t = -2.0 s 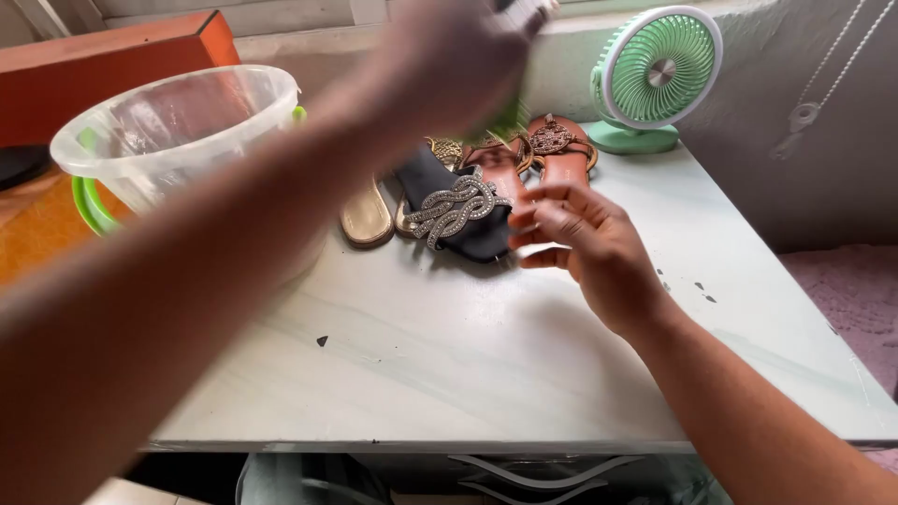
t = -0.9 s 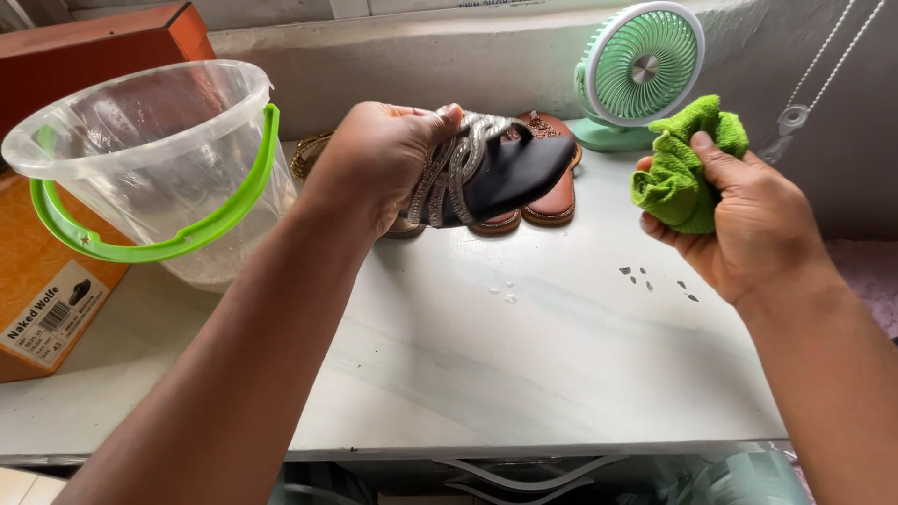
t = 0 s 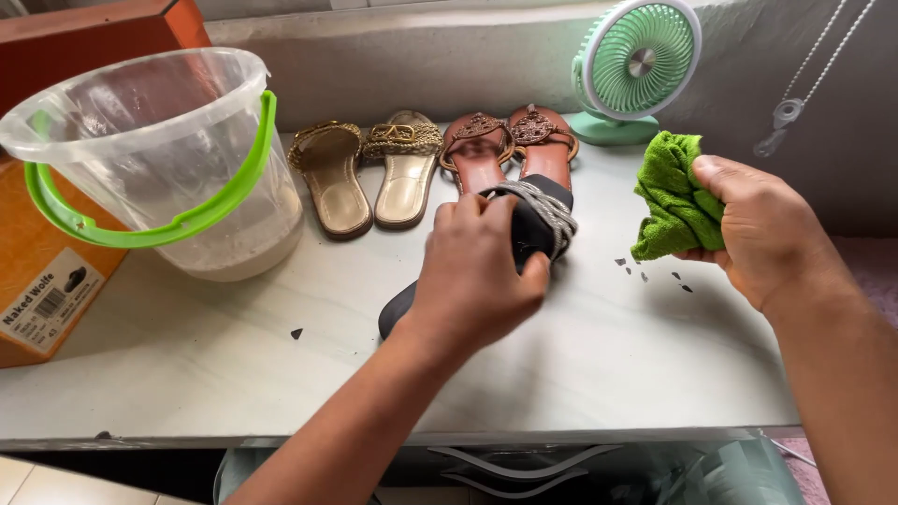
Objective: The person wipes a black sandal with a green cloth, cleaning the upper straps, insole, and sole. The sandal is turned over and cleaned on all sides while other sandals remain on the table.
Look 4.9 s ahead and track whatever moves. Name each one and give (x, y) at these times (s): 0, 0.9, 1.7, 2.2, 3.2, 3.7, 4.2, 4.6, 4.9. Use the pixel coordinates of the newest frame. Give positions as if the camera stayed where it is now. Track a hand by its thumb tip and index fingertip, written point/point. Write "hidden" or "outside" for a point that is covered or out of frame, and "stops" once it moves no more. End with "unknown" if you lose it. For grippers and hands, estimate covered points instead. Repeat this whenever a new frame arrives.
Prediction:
black sandal with rhinestone straps: (494, 257) (509, 239) (571, 274) (565, 276) (562, 266) (543, 274) (536, 270) (544, 261) (547, 258)
green cloth: (676, 199) (597, 190) (621, 203) (620, 201) (632, 186) (561, 234) (555, 230) (496, 305) (488, 309)
left hand: (537, 261)/(512, 221) (531, 271)/(495, 215) (597, 301)/(582, 275) (594, 302)/(579, 279) (595, 287)/(574, 267) (525, 345)/(494, 301) (528, 347)/(460, 248) (521, 344)/(454, 245) (534, 357)/(456, 252)
right hand: (712, 160)/(671, 168) (601, 168)/(578, 161) (643, 223)/(620, 207) (646, 222)/(619, 209) (651, 205)/(627, 188) (587, 247)/(569, 240) (575, 255)/(553, 240) (548, 321)/(506, 301) (535, 330)/(497, 308)

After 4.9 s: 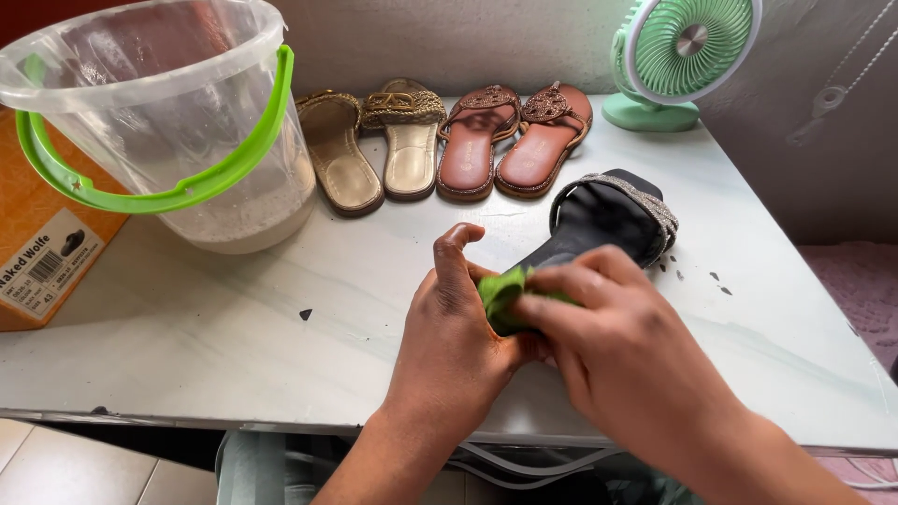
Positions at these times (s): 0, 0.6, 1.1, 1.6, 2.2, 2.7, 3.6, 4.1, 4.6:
black sandal with rhinestone straps: (584, 245) (583, 252) (594, 255) (572, 213) (557, 204) (560, 187) (561, 197) (557, 194) (552, 201)
green cloth: (511, 299) (525, 342) (568, 336) (557, 272) (603, 164) (532, 203) (631, 122) (615, 131) (589, 154)
left hand: (557, 353)/(477, 235) (507, 275)/(457, 222) (566, 309)/(528, 260) (524, 308)/(524, 258) (506, 276)/(507, 243) (503, 274)/(501, 252) (508, 275)/(504, 247) (508, 272)/(504, 255) (507, 270)/(503, 255)
right hand: (562, 325)/(521, 299) (565, 373)/(516, 355) (610, 362)/(570, 346) (599, 300)/(572, 278) (638, 175)/(593, 164) (548, 233)/(515, 222) (627, 133)/(633, 124) (629, 141)/(600, 116) (611, 174)/(585, 155)

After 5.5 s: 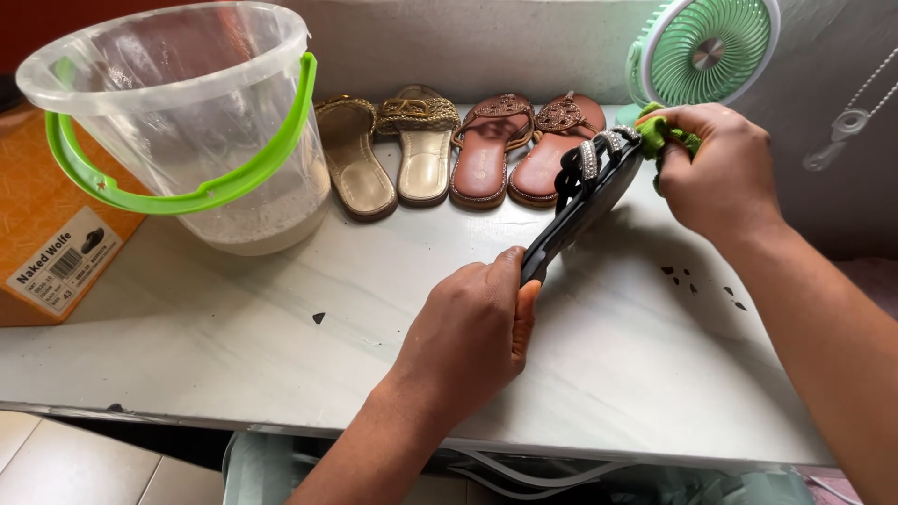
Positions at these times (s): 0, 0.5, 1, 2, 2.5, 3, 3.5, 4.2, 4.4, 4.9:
black sandal with rhinestone straps: (581, 205) (591, 204) (585, 206) (582, 198) (581, 201) (586, 200) (573, 212) (572, 225) (562, 216) (568, 209)
green cloth: (659, 135) (687, 131) (670, 143) (579, 220) (582, 210) (573, 223) (564, 221) (580, 219) (602, 185) (609, 180)
left hand: (526, 287)/(522, 256) (525, 289)/(521, 252) (524, 288)/(523, 256) (520, 286)/(519, 260) (523, 288)/(519, 263) (524, 289)/(521, 270) (525, 302)/(522, 278) (523, 296)/(524, 269) (531, 274)/(522, 243) (550, 249)/(550, 207)
right hand: (675, 147)/(648, 126) (693, 146)/(675, 120) (676, 156)/(658, 129) (589, 231)/(570, 206) (595, 229)/(566, 206) (590, 238)/(561, 222) (545, 242)/(547, 221) (565, 241)/(556, 224) (584, 201)/(584, 180) (584, 186)/(581, 170)

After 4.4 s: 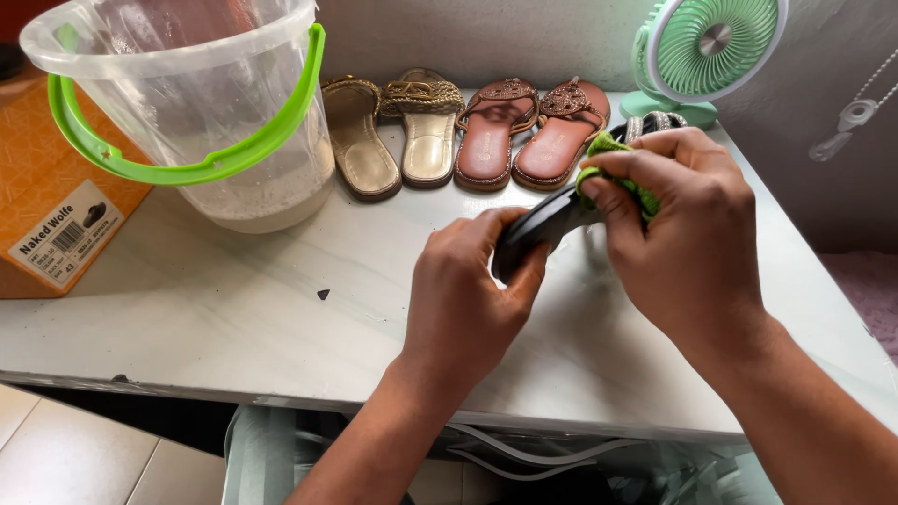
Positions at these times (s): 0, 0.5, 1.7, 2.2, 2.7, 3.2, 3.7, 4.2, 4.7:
black sandal with rhinestone straps: (575, 201) (583, 193) (654, 156) (694, 164) (677, 163) (627, 157) (666, 156) (748, 165) (732, 189)
green cloth: (615, 171) (624, 165) (721, 170) (810, 140) (786, 144) (716, 209) (749, 211) (821, 52) (823, 116)
left hand: (542, 257)/(535, 227) (563, 232)/(565, 190) (680, 197)/(666, 127) (719, 179)/(736, 103) (707, 189)/(720, 121) (629, 200)/(577, 86) (696, 180)/(673, 93) (764, 193)/(767, 136) (749, 209)/(770, 165)
right hand: (597, 187)/(597, 167) (599, 171)/(597, 155) (728, 131)/(714, 111) (780, 124)/(790, 106) (760, 127)/(760, 111) (692, 207)/(685, 179) (715, 221)/(722, 188) (776, 46)/(803, 17) (737, 102)/(784, 85)

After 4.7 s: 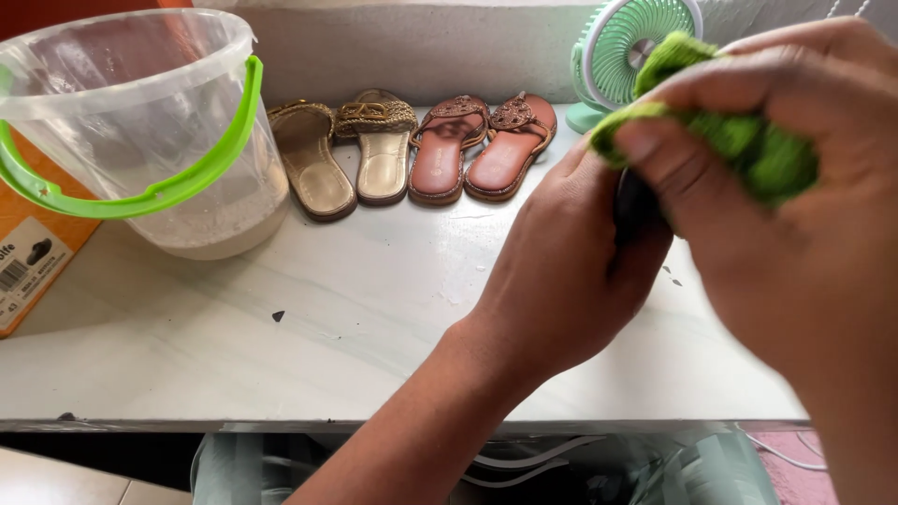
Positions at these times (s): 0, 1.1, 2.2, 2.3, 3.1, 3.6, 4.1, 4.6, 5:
black sandal with rhinestone straps: (636, 194) (601, 200) (592, 238) (568, 252) (554, 231) (541, 208) (540, 214) (541, 207) (534, 216)
green cloth: (709, 123) (690, 155) (655, 232) (637, 248) (605, 240) (521, 277) (506, 288) (523, 256) (550, 223)
left hand: (652, 211)/(664, 171) (621, 230)/(627, 124) (595, 272)/(586, 156) (585, 282)/(579, 159) (555, 288)/(538, 186) (508, 303)/(510, 247) (488, 300)/(499, 249) stops
right hand: (636, 114)/(674, 97) (647, 152)/(667, 132) (633, 200)/(630, 189) (614, 223)/(616, 208) (580, 223)/(575, 223) (497, 287)/(504, 263) (488, 291)/(495, 272) (507, 259)/(507, 242) (533, 228)/(535, 210)

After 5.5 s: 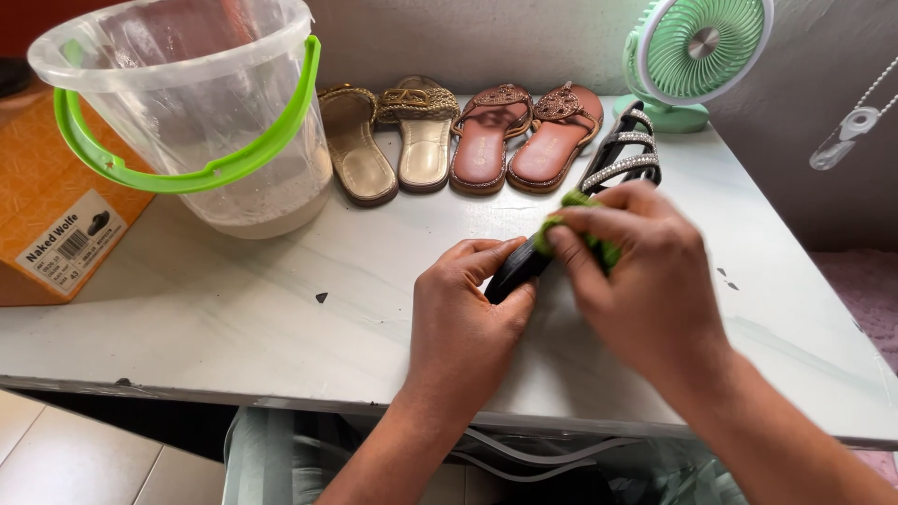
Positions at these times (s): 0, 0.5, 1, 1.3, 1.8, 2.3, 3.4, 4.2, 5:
black sandal with rhinestone straps: (579, 208) (584, 205) (602, 216) (583, 216) (597, 221) (604, 218) (606, 213) (605, 210) (612, 217)
green cloth: (577, 229) (557, 251) (600, 270) (749, 135) (652, 151) (652, 172) (682, 145) (695, 142) (706, 137)
left hand: (527, 285)/(535, 242) (525, 289)/(539, 247) (513, 290)/(527, 243) (522, 283)/(525, 242) (552, 271)/(545, 238) (557, 267)/(557, 259) (560, 269)/(556, 265) (555, 273)/(554, 269) (555, 278)/(554, 274)
right hand: (561, 234)/(560, 217) (545, 253)/(543, 235) (580, 258)/(568, 251) (727, 114)/(741, 102) (631, 159)/(641, 140) (626, 181)/(632, 162) (656, 127)/(665, 117) (673, 131)/(680, 117) (676, 120)/(677, 117)

